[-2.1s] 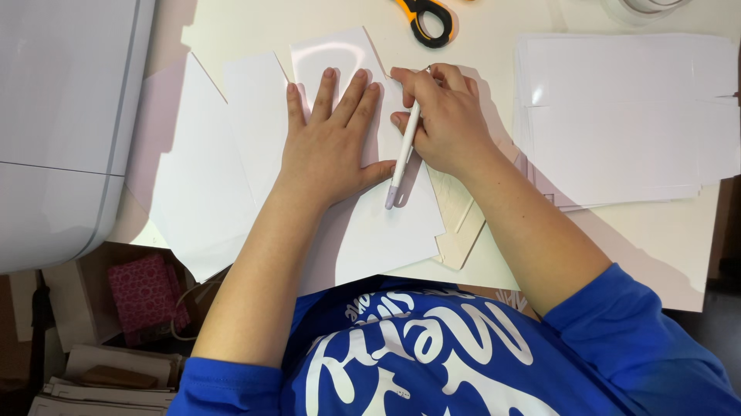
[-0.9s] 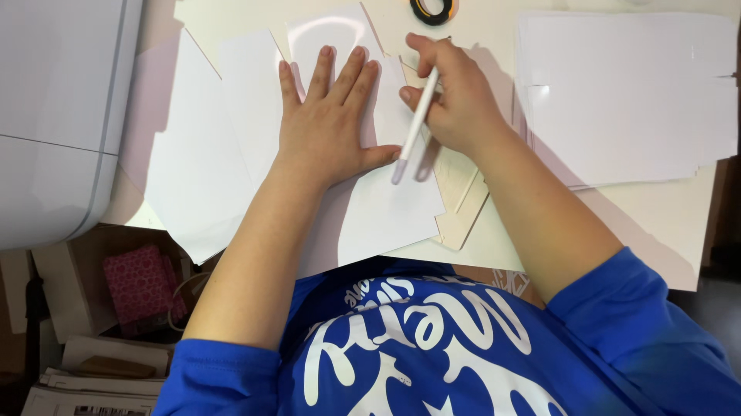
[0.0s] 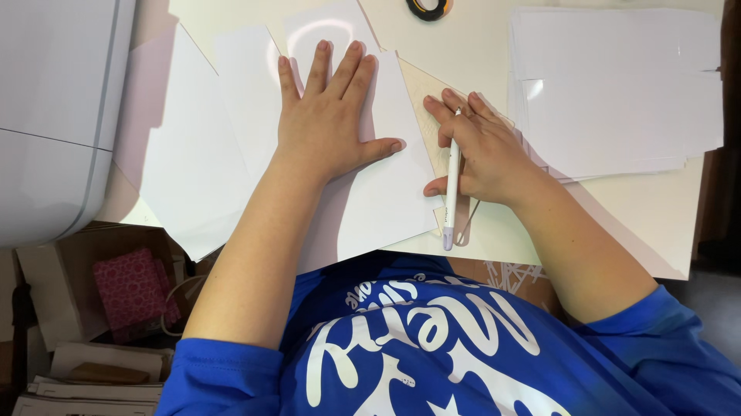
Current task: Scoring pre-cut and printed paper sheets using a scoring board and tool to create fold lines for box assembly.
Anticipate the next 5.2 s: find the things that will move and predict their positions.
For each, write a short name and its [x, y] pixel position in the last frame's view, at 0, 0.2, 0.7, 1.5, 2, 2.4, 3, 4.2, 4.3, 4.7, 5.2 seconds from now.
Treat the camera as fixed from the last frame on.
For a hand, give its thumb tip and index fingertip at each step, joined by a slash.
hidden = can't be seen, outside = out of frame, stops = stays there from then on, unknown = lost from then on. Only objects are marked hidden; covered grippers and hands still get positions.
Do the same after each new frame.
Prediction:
white scoring stylus: [453, 179] [455, 181] [458, 186] [445, 53] [461, 73] [501, 157] [538, 146] [497, 166] [503, 177] [505, 187] [492, 183]
glossy box sheet with purple printed side: [329, 139] [328, 140] [329, 140] [336, 145] [338, 145] [333, 143] [336, 149] stops
left hand: [402, 144]/[368, 56] [402, 144]/[368, 57] [402, 143]/[368, 55] [399, 124]/[366, 56] [391, 113]/[365, 54] [392, 113]/[364, 53] [391, 114]/[364, 54] [390, 115]/[366, 58] [390, 114]/[366, 58] [393, 118]/[381, 74] [361, 259]/[394, 209]
right hand: [426, 191]/[426, 105] [429, 192]/[428, 102] [438, 203]/[449, 154] [391, 51]/[393, 50] [410, 75]/[409, 84] [442, 150]/[444, 157] [465, 161]/[466, 164] [441, 147]/[442, 158] [447, 163]/[448, 171] [458, 156]/[451, 145] [453, 156]/[449, 146]

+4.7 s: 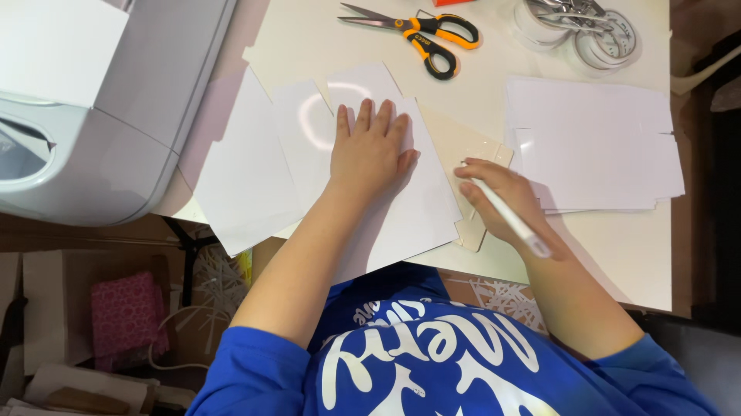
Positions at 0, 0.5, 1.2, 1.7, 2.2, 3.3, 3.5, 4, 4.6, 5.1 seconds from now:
white scoring stylus: [505, 210] [493, 210] [530, 196] [539, 188] [508, 196] [491, 203] [491, 200] [533, 168] [515, 164] [512, 169]
glossy box sheet with purple printed side: [364, 176] [367, 169] [391, 165] [401, 159] [389, 155] [388, 158] [392, 151] [403, 163] [416, 162] [410, 160]
plain white cut paper sheet: [243, 165] [243, 165] [243, 165] [262, 177] [348, 221] hidden hidden hidden hidden hidden
left hand: [412, 152]/[403, 117] [378, 268]/[410, 225] [418, 231]/[417, 184] [304, 235]/[320, 191] [419, 234]/[417, 235] [385, 198]/[383, 188] [388, 200]/[388, 188] [369, 209]/[369, 186] [392, 191]/[375, 152] [479, 174]/[443, 124]
right hand: [466, 183]/[460, 175] [460, 186]/[457, 177] [489, 175]/[509, 162] [491, 171]/[510, 159] [464, 180]/[483, 169] [473, 179]/[491, 174] [475, 175]/[492, 171] [479, 156]/[493, 157] [476, 158]/[497, 150] [467, 140]/[474, 148]

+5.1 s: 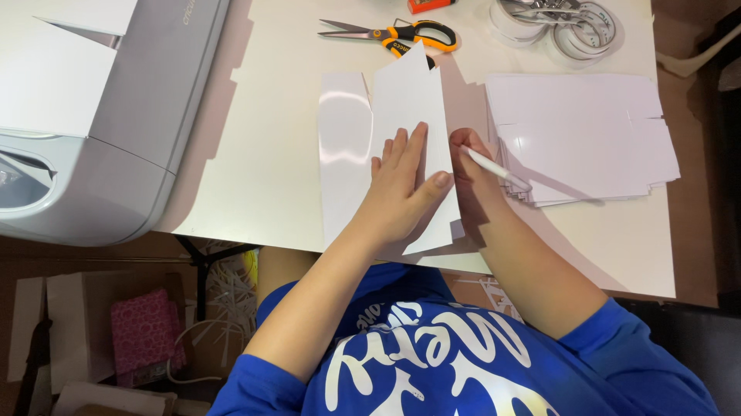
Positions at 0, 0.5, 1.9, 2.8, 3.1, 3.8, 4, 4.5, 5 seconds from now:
white scoring stylus: [492, 166] [506, 150] [394, 215] [450, 142] [429, 157] [434, 163] [427, 164] [418, 171] [426, 169]
glossy box sheet with purple printed side: [391, 165] [391, 166] [414, 161] [355, 143] stops
plain white cut paper sheet: hidden hidden [359, 198] [374, 182] [371, 185] [365, 181] [364, 185] [362, 186] [363, 192]
left hand: [452, 174]/[421, 128] [480, 199]/[447, 140] [345, 199]/[347, 179] [421, 252]/[412, 211] [405, 236]/[399, 194] [380, 240]/[385, 198] [384, 240]/[388, 202] [384, 239]/[390, 197] [393, 230]/[395, 198]
right hand: [447, 142]/[454, 149] [457, 155]/[467, 152] [361, 199]/[360, 174] [426, 151]/[450, 124] [424, 147]/[438, 110] [431, 141]/[441, 143] [425, 142]/[436, 143] [420, 150]/[427, 153] [422, 150]/[432, 146]

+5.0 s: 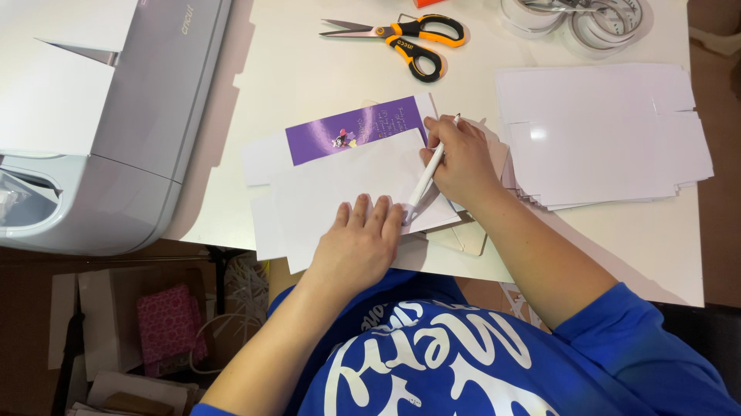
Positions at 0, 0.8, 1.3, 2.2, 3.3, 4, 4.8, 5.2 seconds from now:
white scoring stylus: [430, 171] [436, 153] [455, 110] [416, 162] [413, 151] [412, 154] [416, 157] [415, 162]
glossy box sheet with purple printed side: [353, 150] [345, 164] [344, 152] [329, 157] stops
plain white cut paper sheet: [361, 199] [356, 212] [347, 199] [337, 202] stops
left hand: [394, 236]/[396, 203] [400, 220]/[393, 195] [420, 197]/[404, 148] [404, 197]/[392, 149] [411, 202]/[391, 152] [408, 204]/[389, 155] [407, 249]/[399, 168] [408, 249]/[399, 171]
right hand: [425, 151]/[435, 147] [431, 143]/[445, 135] [453, 97]/[458, 101] [426, 137]/[427, 137] [414, 143]/[419, 126] [414, 140]/[409, 103] [419, 139]/[411, 102] [415, 140]/[418, 136]

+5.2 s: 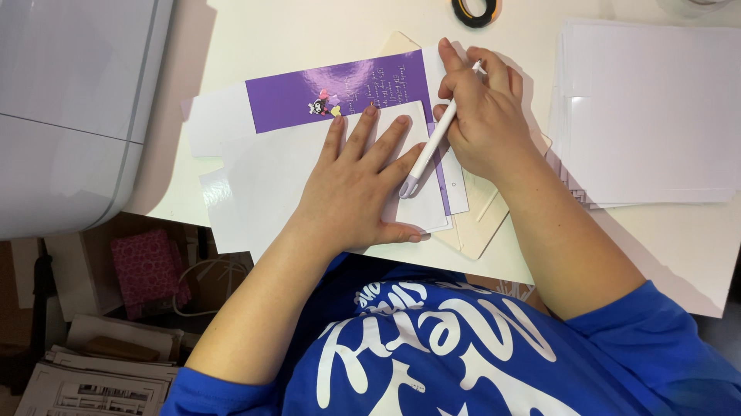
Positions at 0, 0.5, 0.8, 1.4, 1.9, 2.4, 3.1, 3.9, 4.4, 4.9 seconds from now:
white scoring stylus: [439, 133] [436, 132] [431, 138] [440, 130] [483, 191] [470, 185] [507, 189] [500, 190] [492, 169] [435, 120]
left hand: [421, 240]/[419, 145] [422, 236]/[419, 145] [423, 236]/[417, 145] [433, 216]/[423, 132] [420, 240]/[418, 128] [425, 235]/[417, 129] [425, 241]/[418, 132] [425, 239]/[419, 131] [445, 203]/[422, 132] [443, 202]/[420, 132]
right hand: [442, 104]/[448, 100] [443, 107]/[444, 93] [458, 111]/[418, 67] [439, 107]/[454, 101] [454, 192]/[474, 158] [461, 205]/[476, 159] [465, 183]/[504, 158] [462, 192]/[495, 163] [460, 168]/[491, 148] [425, 98]/[437, 83]

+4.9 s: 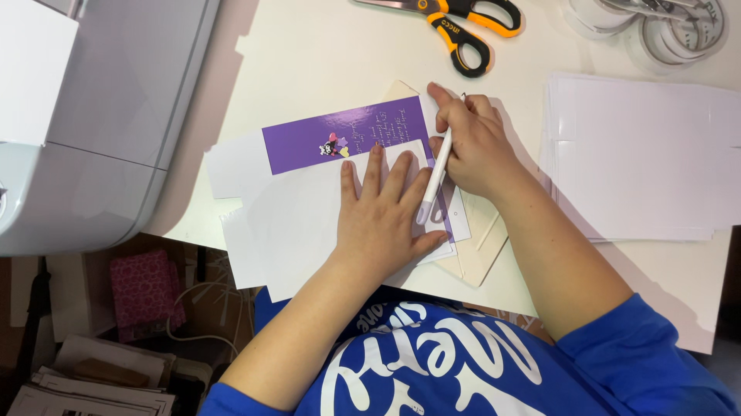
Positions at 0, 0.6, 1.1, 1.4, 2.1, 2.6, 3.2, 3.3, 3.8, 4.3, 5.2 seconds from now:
white scoring stylus: [441, 161] [440, 162] [440, 170] [439, 171] [492, 233] [490, 232] [491, 234] [490, 234] [487, 231] [489, 193] [501, 115]
left hand: [448, 236]/[427, 171] [448, 236]/[426, 172] [447, 236]/[427, 169] [447, 236]/[427, 168] [448, 234]/[428, 166] [450, 232]/[429, 166] [448, 266]/[429, 164] [448, 266]/[429, 165] [457, 265]/[430, 164] [449, 231]/[427, 160] [434, 198]/[415, 150]
right hand: [433, 141]/[444, 128] [434, 140]/[443, 129] [440, 144]/[422, 106] [441, 143]/[422, 110] [464, 228]/[487, 210] [461, 234]/[486, 206] [468, 241]/[483, 209] [468, 241]/[481, 207] [461, 236]/[483, 206] [463, 193]/[464, 136] [468, 91]/[479, 97]

